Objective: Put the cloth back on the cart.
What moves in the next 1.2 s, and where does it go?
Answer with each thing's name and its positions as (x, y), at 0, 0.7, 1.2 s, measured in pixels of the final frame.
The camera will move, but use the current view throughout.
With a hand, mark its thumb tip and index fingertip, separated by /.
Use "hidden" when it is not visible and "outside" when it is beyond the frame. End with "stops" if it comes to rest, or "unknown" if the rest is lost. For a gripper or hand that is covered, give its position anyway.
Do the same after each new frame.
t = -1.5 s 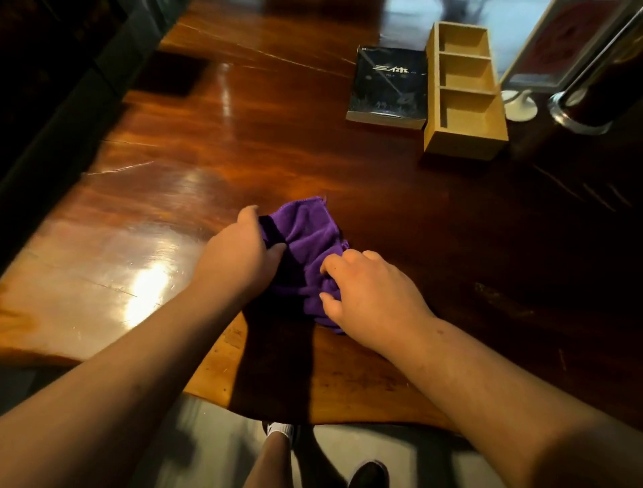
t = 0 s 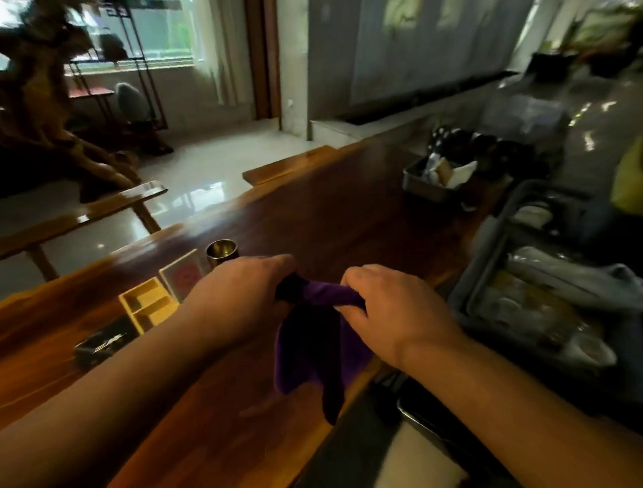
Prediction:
purple cloth: (320, 337) (563, 368) (529, 350)
left hand: (295, 298)/(296, 283) (538, 326)/(540, 319) (520, 307)/(524, 295)
right hand: (333, 300)/(346, 300) (583, 348)/(596, 350) (552, 319)/(559, 318)

